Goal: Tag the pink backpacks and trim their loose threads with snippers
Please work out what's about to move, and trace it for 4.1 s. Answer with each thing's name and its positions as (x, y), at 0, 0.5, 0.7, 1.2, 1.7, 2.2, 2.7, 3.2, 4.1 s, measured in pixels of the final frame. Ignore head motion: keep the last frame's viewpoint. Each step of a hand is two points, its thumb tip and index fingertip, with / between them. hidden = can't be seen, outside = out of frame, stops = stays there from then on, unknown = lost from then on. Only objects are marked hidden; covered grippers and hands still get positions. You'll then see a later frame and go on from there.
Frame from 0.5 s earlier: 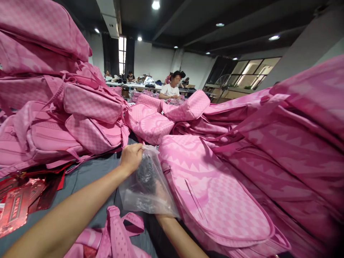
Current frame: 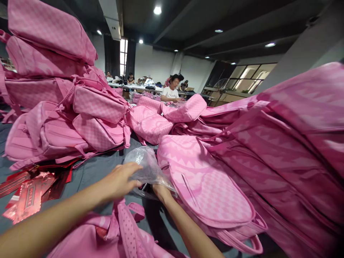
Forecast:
pink patterned backpack: (110, 238) outside outside outside outside outside outside outside outside
green pen-shaped thread trimmer: hidden hidden (168, 212) outside outside outside outside (69, 250) outside
small black tag card: hidden hidden (154, 196) outside (111, 257) hidden hidden hidden hidden
left hand: (137, 183)/(143, 168) (92, 255)/(109, 233) outside/(109, 234) outside/(114, 256) outside/(43, 250) outside/(49, 253) outside/(49, 252) outside/(48, 251) outside/(47, 251)

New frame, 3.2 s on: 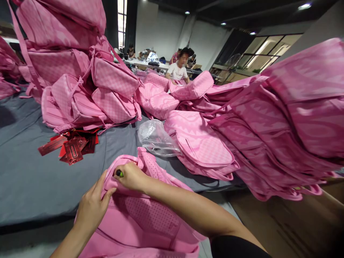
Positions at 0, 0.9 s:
green pen-shaped thread trimmer: (119, 173) (122, 186)
right hand: (115, 178)/(116, 180) (117, 188)/(118, 183)

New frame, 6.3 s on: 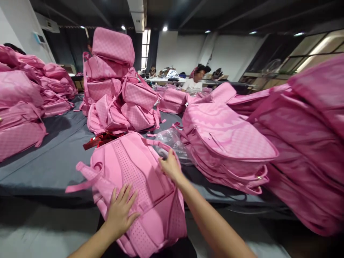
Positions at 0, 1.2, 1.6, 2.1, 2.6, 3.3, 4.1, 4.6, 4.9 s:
pink patterned backpack: (137, 190) (132, 190) (134, 185) (132, 179) (132, 176) (131, 176) (131, 185) (167, 198) (168, 206)
green pen-shaped thread trimmer: hidden (167, 198) (169, 193) (171, 175) (168, 174) (167, 172) (168, 183) (181, 189) (190, 193)
left hand: (137, 212)/(139, 192) (145, 153)/(139, 149) (148, 170)/(144, 160) (152, 174)/(150, 172) (151, 170)/(150, 171) (151, 168)/(150, 171) (146, 173)/(144, 164) (180, 187)/(166, 178) (169, 183)/(166, 181)
right hand: (154, 162)/(155, 158) (162, 194)/(161, 191) (172, 178)/(164, 181) (161, 170)/(163, 173) (158, 171)/(159, 172) (157, 170)/(158, 170) (160, 182)/(157, 175) unknown

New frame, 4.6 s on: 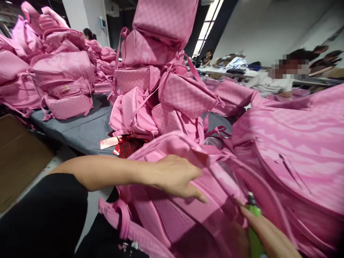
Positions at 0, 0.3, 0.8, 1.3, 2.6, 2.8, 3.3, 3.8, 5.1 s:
pink patterned backpack: (183, 204) (181, 213) (181, 210) (184, 207) (181, 199) (181, 202) (181, 199) (181, 198) (192, 215)
green pen-shaped thread trimmer: (203, 203) (216, 215) (201, 215) (209, 203) (202, 189) (203, 190) (201, 187) (201, 188) (202, 193)
left hand: (206, 201)/(189, 183) (190, 190)/(187, 186) (187, 170)/(197, 156) (191, 173)/(214, 160) (191, 168)/(207, 157) (192, 168)/(206, 157) (193, 168)/(207, 157) (193, 166)/(206, 157) (169, 160)/(194, 147)

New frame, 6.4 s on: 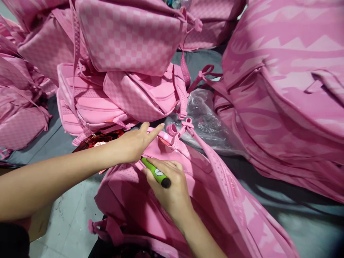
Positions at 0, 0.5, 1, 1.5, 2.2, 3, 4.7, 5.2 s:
pink patterned backpack: (169, 204) (170, 204) (171, 205) (169, 205) (168, 204) (168, 200) hidden (142, 181)

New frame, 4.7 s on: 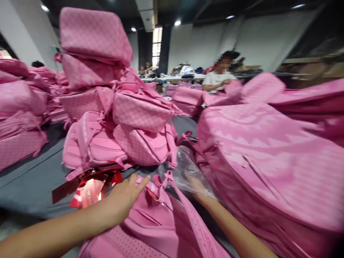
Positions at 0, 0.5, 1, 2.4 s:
pink patterned backpack: hidden (138, 231) outside outside
clear plastic bag of black cards: hidden hidden (212, 195) (192, 195)

